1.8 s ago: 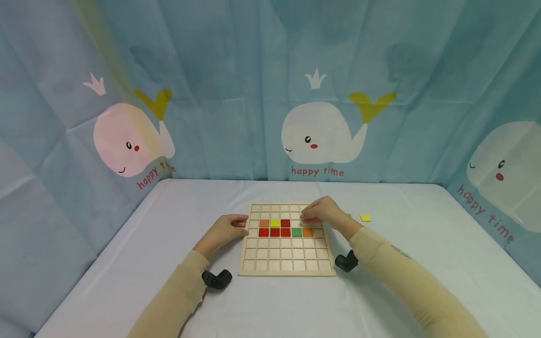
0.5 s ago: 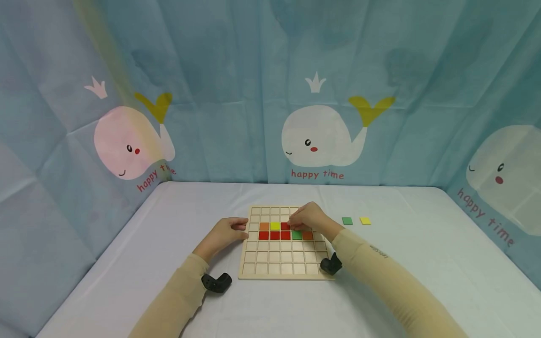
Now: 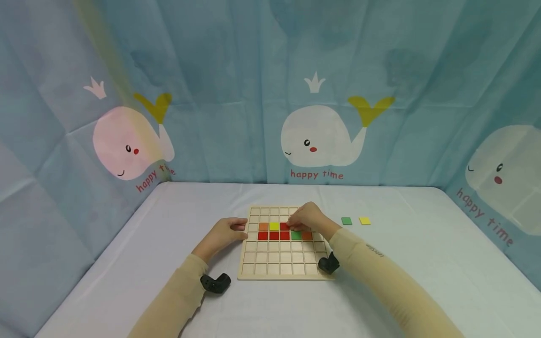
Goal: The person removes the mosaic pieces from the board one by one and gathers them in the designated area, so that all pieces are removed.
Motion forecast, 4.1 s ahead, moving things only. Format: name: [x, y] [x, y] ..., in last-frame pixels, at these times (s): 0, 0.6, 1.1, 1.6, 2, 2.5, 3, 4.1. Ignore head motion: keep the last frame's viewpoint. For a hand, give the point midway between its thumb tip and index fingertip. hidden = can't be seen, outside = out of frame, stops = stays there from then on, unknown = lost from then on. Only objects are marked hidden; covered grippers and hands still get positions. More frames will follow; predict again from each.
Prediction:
red square mosaic tile: [284, 226] [285, 227] [284, 226] [284, 226] [284, 225] [284, 225] [292, 224] [326, 223]
right hand: [283, 224] [282, 224] [282, 224] [282, 222] [280, 222] [281, 222] [289, 221] [324, 220]

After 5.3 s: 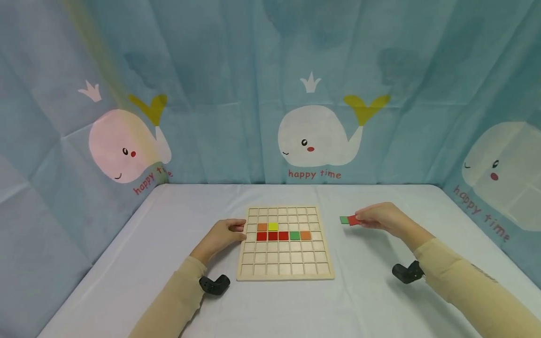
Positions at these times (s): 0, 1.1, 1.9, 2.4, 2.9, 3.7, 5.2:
red square mosaic tile: [353, 220] [375, 219] stops
right hand: [352, 217] [375, 217] [381, 213] [380, 217] [377, 208] [311, 210] [275, 219]

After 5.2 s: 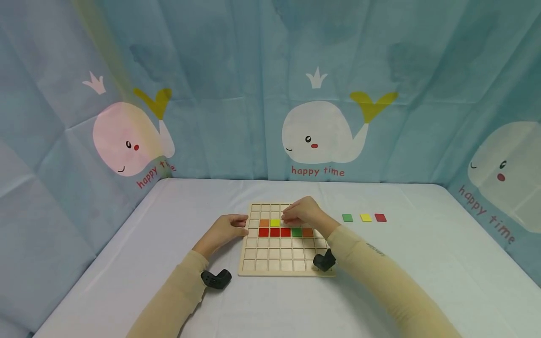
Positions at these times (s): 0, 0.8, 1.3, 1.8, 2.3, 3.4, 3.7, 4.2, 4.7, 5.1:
yellow square mosaic tile: [275, 223] [275, 223] [275, 223] [274, 223] [275, 223] [304, 216] [314, 215] [330, 215] [350, 214] [364, 212]
right hand: [278, 216] [273, 220] [272, 222] [272, 219] [271, 219] [302, 212] [311, 211] [329, 210] [349, 210] [363, 208]

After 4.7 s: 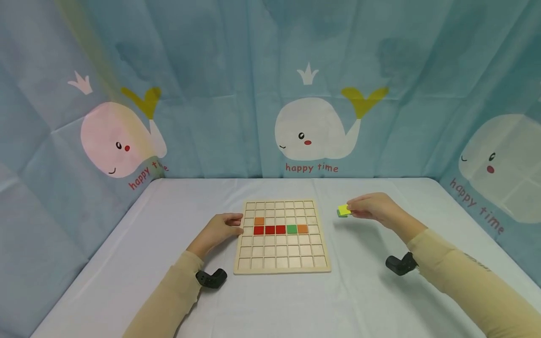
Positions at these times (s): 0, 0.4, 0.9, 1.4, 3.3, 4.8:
yellow square mosaic tile: [344, 209] [358, 208] [369, 207] [379, 209] [389, 212] [389, 212]
right hand: [343, 206] [357, 204] [369, 202] [381, 203] unknown

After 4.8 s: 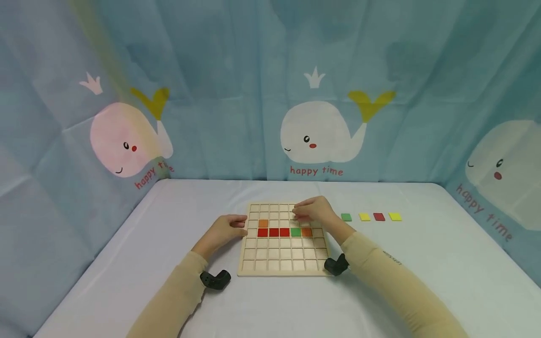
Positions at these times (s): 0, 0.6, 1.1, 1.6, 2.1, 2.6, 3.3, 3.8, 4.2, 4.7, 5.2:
orange square mosaic tile: [263, 223] [263, 223] [263, 223] [263, 223] [263, 223] [264, 222] [286, 218] [309, 215] [323, 214] [333, 213] [348, 213]
right hand: [290, 210] [271, 214] [263, 217] [260, 220] [259, 219] [260, 217] [283, 215] [306, 211] [321, 211] [331, 209] [347, 209]

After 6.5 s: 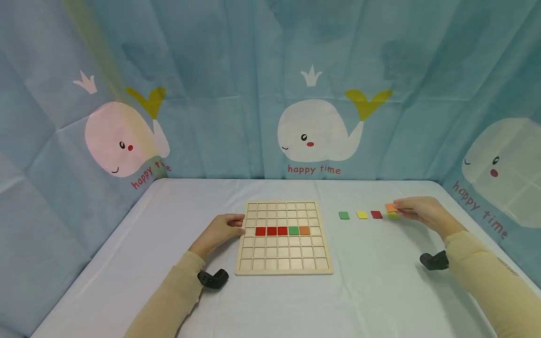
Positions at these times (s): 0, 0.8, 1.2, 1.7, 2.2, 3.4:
orange square mosaic tile: [391, 207] [408, 210] [407, 214] [408, 215] hidden [407, 214]
right hand: [392, 203] [413, 207] [413, 211] [418, 210] [375, 208] [307, 222]

